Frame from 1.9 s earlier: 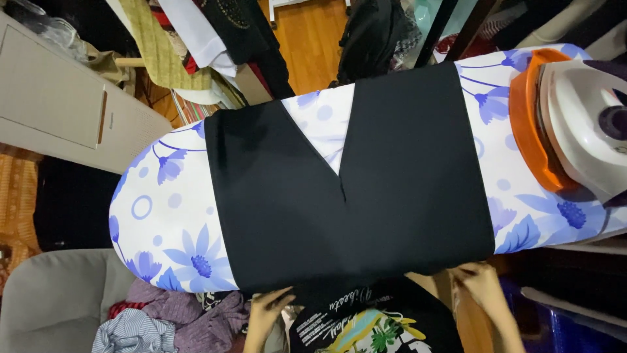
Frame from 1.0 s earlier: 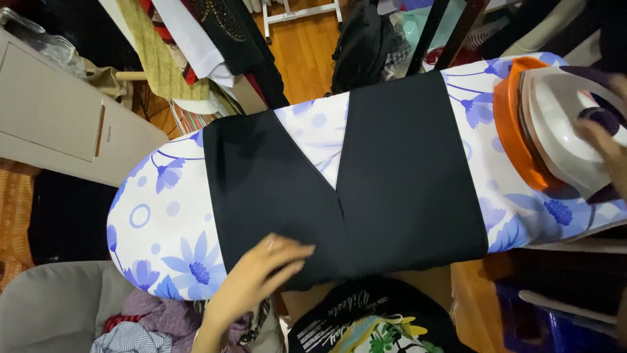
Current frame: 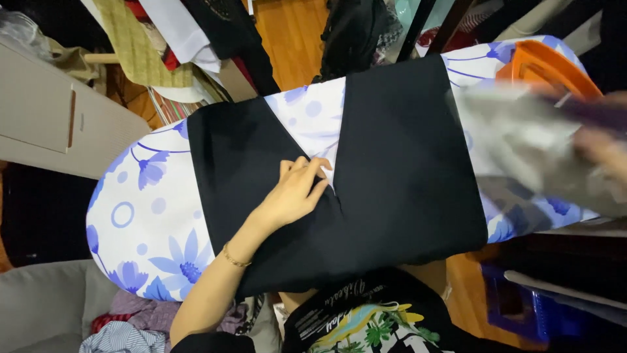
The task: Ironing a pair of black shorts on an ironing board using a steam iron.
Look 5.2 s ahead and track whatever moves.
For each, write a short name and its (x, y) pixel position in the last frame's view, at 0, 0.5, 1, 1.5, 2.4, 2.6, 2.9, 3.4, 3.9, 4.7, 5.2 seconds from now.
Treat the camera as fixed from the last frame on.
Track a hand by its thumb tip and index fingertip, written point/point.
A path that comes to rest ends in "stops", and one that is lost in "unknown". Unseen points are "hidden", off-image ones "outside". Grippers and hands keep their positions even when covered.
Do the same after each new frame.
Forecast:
white and purple steam iron: (544, 137) (427, 188) (414, 122) (418, 168) (404, 118) (402, 166) (392, 155) (379, 99) (422, 235) (423, 77) (466, 219)
left hand: (325, 181)/(330, 173) (315, 179)/(321, 173) (314, 175)/(318, 174) (306, 166)/(315, 168) (309, 166)/(319, 169) (309, 168)/(318, 166) (309, 168)/(320, 168) (310, 167)/(324, 171) (310, 169)/(324, 173) (306, 172)/(323, 173) (313, 173)/(327, 174)
right hand: (574, 130)/(585, 103) (413, 200)/(431, 178) (390, 119)/(432, 104) (403, 179)/(432, 151) (396, 81)/(425, 62) (397, 138)/(406, 112) (389, 121)/(399, 100) (375, 53)/(388, 42) (410, 223)/(408, 184) (428, 32)/(436, 17) (466, 204)/(482, 171)

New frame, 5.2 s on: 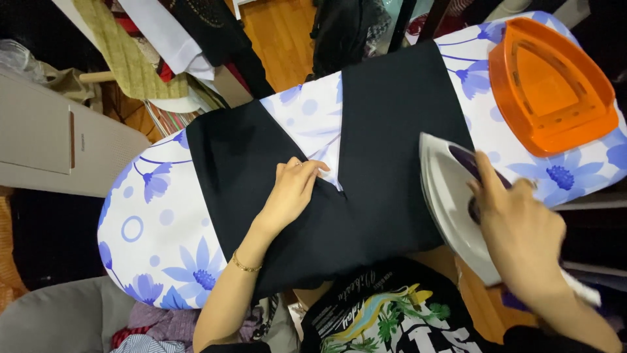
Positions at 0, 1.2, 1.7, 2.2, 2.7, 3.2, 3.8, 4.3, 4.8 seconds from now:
white and purple steam iron: (470, 204) (411, 94) (392, 118) (291, 160) (257, 156) (254, 158) (247, 157) (237, 141) (230, 141)
left hand: (315, 171)/(328, 172) (236, 170)/(258, 143) (207, 139)/(190, 127) (181, 129)/(179, 130) (178, 138)/(165, 125) (169, 134)/(165, 118) (186, 122)/(179, 125) (148, 119)/(120, 114) (176, 135)/(150, 126)
right hand: (469, 189)/(483, 155) (387, 67)/(419, 59) (372, 119)/(382, 83) (264, 168)/(265, 134) (223, 173)/(221, 137) (230, 178)/(215, 143) (215, 175)/(203, 141) (200, 160)/(196, 125) (193, 160)/(189, 124)

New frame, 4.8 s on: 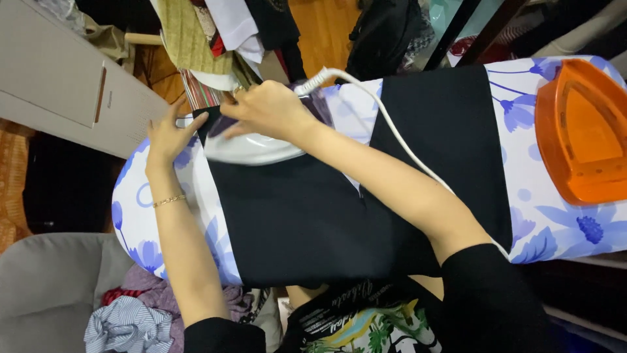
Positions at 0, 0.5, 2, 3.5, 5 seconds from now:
white and purple steam iron: (265, 129) (290, 188) (280, 156) (263, 154) (262, 147)
left hand: (210, 113)/(186, 99) (208, 120)/(189, 107) stops
right hand: (225, 141)/(228, 105) (258, 216)/(242, 183) (240, 169)/(242, 135) (218, 166)/(224, 132) (214, 152)/(229, 121)

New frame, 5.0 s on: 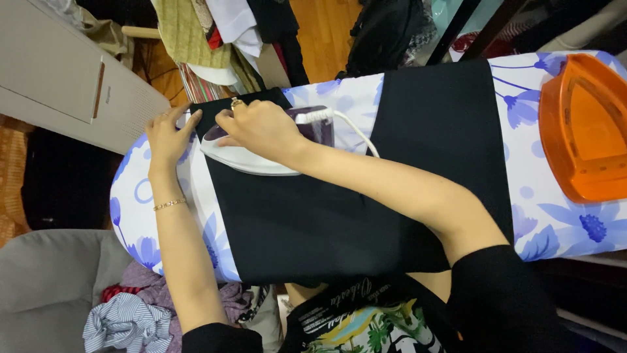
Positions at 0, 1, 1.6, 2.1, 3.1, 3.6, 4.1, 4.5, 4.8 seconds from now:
white and purple steam iron: (265, 142) (250, 126) (252, 114) (267, 132) (284, 180) (303, 213) (317, 249) (313, 238) (310, 240)
left hand: (201, 109)/(192, 105) (182, 102)/(194, 102) (181, 106)/(194, 102) (202, 111)/(193, 106) (210, 109)/(177, 104) (212, 112)/(191, 110) (207, 115)/(193, 109) stops
right hand: (216, 147)/(231, 115) (212, 142)/(206, 105) (208, 129)/(225, 90) (228, 142)/(233, 108) (247, 204)/(246, 168) (289, 260)/(273, 225) (314, 315)/(293, 277) (267, 285)/(282, 244) (288, 293)/(281, 252)

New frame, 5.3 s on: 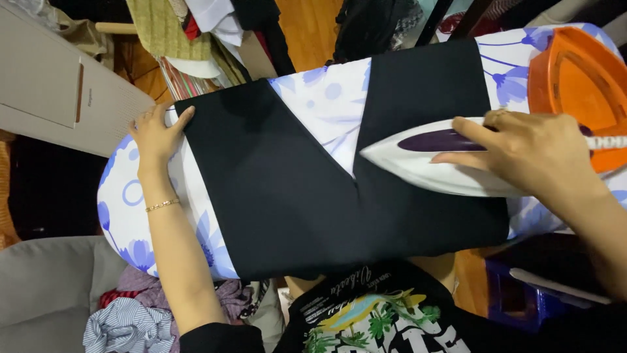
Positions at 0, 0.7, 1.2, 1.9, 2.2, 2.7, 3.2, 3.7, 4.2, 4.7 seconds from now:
white and purple steam iron: (456, 159) (444, 175) (446, 124) (450, 54) (456, 84) (444, 131) (442, 158) (439, 144) (441, 137) (514, 111)
left hand: (192, 109)/(176, 104) (189, 109)/(176, 105) (190, 109)/(176, 104) (191, 108)/(178, 103) (191, 108)/(176, 104) (190, 109)/(176, 102) (179, 96)/(179, 91) (190, 104)/(186, 99) stops
right hand: (437, 163)/(470, 127) (426, 184)/(451, 154) (424, 118)/(452, 88) (422, 29)/(462, 9) (431, 74)/(462, 40) (429, 137)/(446, 96) (422, 167)/(442, 134) (424, 151)/(440, 117) (420, 146)/(441, 112) (515, 94)/(525, 39)

